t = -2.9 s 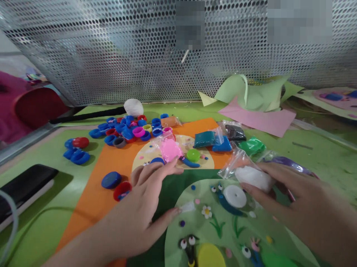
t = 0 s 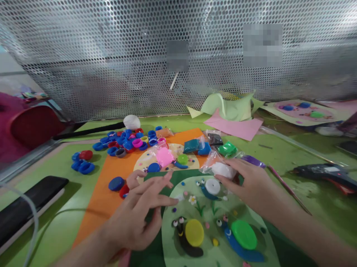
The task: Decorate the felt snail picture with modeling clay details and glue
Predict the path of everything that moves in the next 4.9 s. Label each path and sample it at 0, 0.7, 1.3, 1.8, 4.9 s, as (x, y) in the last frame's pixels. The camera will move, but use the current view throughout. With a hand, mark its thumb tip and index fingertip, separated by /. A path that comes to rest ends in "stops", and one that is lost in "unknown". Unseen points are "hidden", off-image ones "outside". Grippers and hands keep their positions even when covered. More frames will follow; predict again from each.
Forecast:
bag of white clay: (221, 168) (221, 167) (218, 167) (218, 169) (202, 255)
left hand: (154, 202)/(181, 189) (154, 198)/(171, 167) (155, 206)/(180, 183) (153, 199)/(177, 183) unknown
right hand: (220, 174)/(217, 167) (220, 173)/(215, 166) (217, 175)/(213, 168) (215, 177)/(213, 170) (201, 242)/(210, 248)

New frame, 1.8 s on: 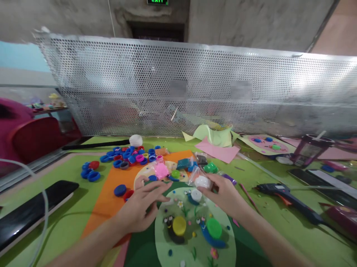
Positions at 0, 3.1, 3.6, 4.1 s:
bag of white clay: (201, 181) (185, 229) (189, 229) (192, 238)
right hand: (199, 186)/(199, 182) (185, 221)/(191, 227) (186, 222)/(186, 224) (182, 229)/(191, 238)

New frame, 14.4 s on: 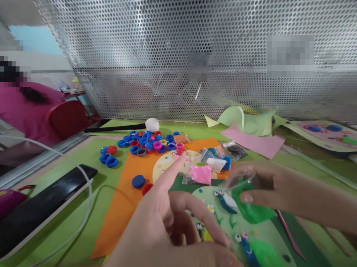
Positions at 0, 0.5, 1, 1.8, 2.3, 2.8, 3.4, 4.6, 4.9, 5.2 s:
bag of green clay: (254, 202) (253, 231) (253, 234) (246, 179) (244, 168) stops
left hand: (231, 257)/(188, 154) (215, 216)/(172, 137) (218, 222)/(178, 141) (218, 203)/(192, 156) (221, 209)/(192, 161) (227, 218)/(201, 170) (232, 225)/(207, 178) (239, 246)/(225, 199) unknown

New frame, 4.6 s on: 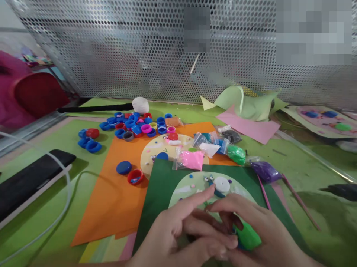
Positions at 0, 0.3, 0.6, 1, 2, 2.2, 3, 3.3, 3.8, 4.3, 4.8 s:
right hand: (213, 240)/(213, 219) (216, 236)/(206, 212) (207, 229)/(191, 202) (204, 250)/(184, 209) (205, 235)/(195, 210) (211, 235)/(199, 199) (239, 226)/(215, 205) (241, 249)/(212, 244) outside (229, 261)/(218, 252) outside

